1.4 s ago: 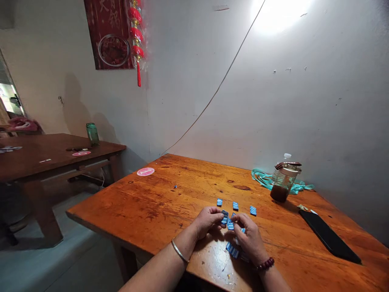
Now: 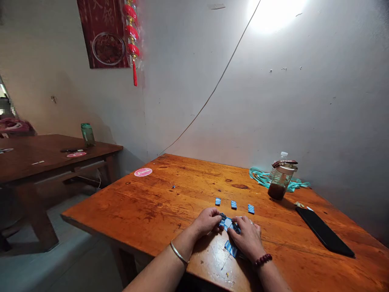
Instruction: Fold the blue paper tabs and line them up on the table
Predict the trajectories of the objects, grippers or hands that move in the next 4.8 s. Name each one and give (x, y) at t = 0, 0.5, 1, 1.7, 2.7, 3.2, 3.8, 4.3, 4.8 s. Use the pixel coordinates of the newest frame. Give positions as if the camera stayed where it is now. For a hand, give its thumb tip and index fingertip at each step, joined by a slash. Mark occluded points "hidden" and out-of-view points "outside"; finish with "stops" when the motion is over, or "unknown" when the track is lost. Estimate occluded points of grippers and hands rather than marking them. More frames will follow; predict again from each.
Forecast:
small stack of blue paper tabs: (222, 219) (222, 218) (222, 218) (225, 221) (226, 218) (221, 211) (219, 210) (225, 217) (227, 218)
left hand: (224, 218)/(224, 219) (225, 218)/(224, 219) (224, 218)/(224, 219) (228, 216)/(228, 223) (228, 219)/(227, 222) (224, 211)/(222, 214) (221, 210)/(220, 211) (226, 219)/(226, 216) (227, 220)/(223, 219)
right hand: (231, 227)/(232, 223) (232, 227)/(231, 225) (236, 222)/(234, 224) (230, 217)/(228, 221) (231, 217)/(229, 222) (232, 220)/(229, 220) (238, 217)/(236, 224) (230, 217)/(230, 222) (229, 217)/(226, 221)

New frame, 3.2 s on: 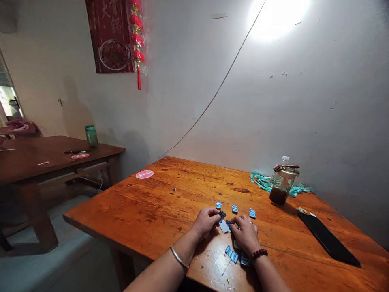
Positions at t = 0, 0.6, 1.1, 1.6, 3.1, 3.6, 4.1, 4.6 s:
small stack of blue paper tabs: (222, 215) (219, 214) (226, 221) (227, 222) (226, 222) (217, 212) (224, 221) (225, 222)
left hand: (225, 215)/(223, 218) (222, 214)/(221, 214) (227, 223)/(227, 220) (228, 224)/(224, 223) (228, 221)/(226, 224) (220, 210)/(218, 213) (225, 221)/(225, 221) (226, 221)/(224, 223)
right hand: (232, 224)/(230, 225) (239, 222)/(237, 228) (231, 221)/(230, 227) (229, 221)/(226, 225) (231, 222)/(227, 224) (224, 231)/(221, 235) (233, 220)/(232, 229) (233, 220)/(232, 225)

